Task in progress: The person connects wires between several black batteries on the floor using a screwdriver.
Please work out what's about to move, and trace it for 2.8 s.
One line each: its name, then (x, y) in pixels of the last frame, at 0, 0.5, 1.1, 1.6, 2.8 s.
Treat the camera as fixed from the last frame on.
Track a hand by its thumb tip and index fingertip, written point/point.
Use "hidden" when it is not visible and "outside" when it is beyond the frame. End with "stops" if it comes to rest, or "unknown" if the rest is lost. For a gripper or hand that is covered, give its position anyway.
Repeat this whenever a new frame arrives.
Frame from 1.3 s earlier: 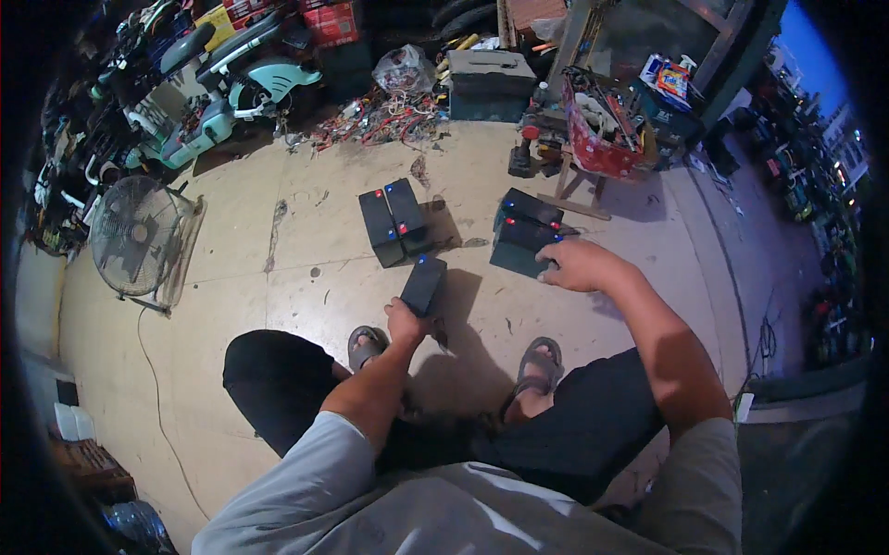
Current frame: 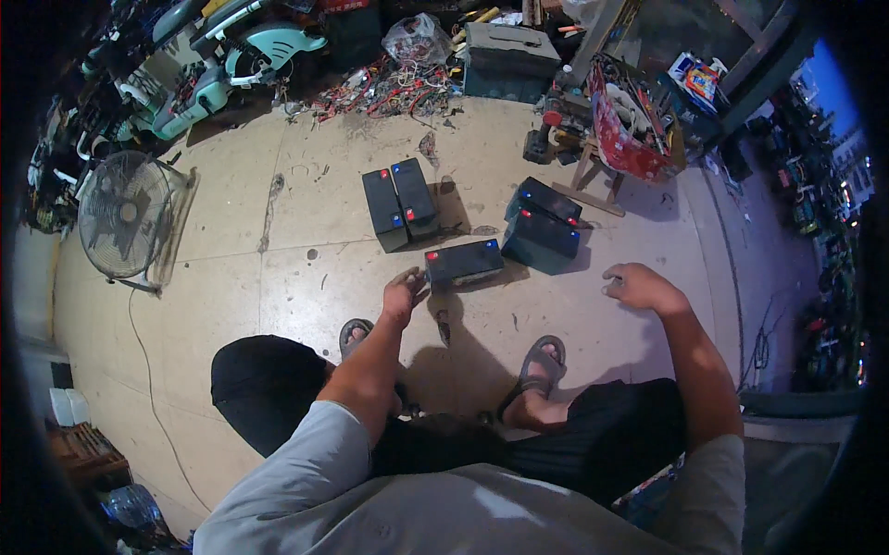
left hand: (420, 274)/(424, 266) (501, 314)/(488, 315) (440, 279)/(449, 247) (354, 296)/(352, 268) (405, 412)/(399, 405)
right hand: (611, 294)/(611, 281) (626, 299)/(633, 300) (585, 278)/(584, 259) (581, 304)/(578, 277) (566, 323)/(560, 294)

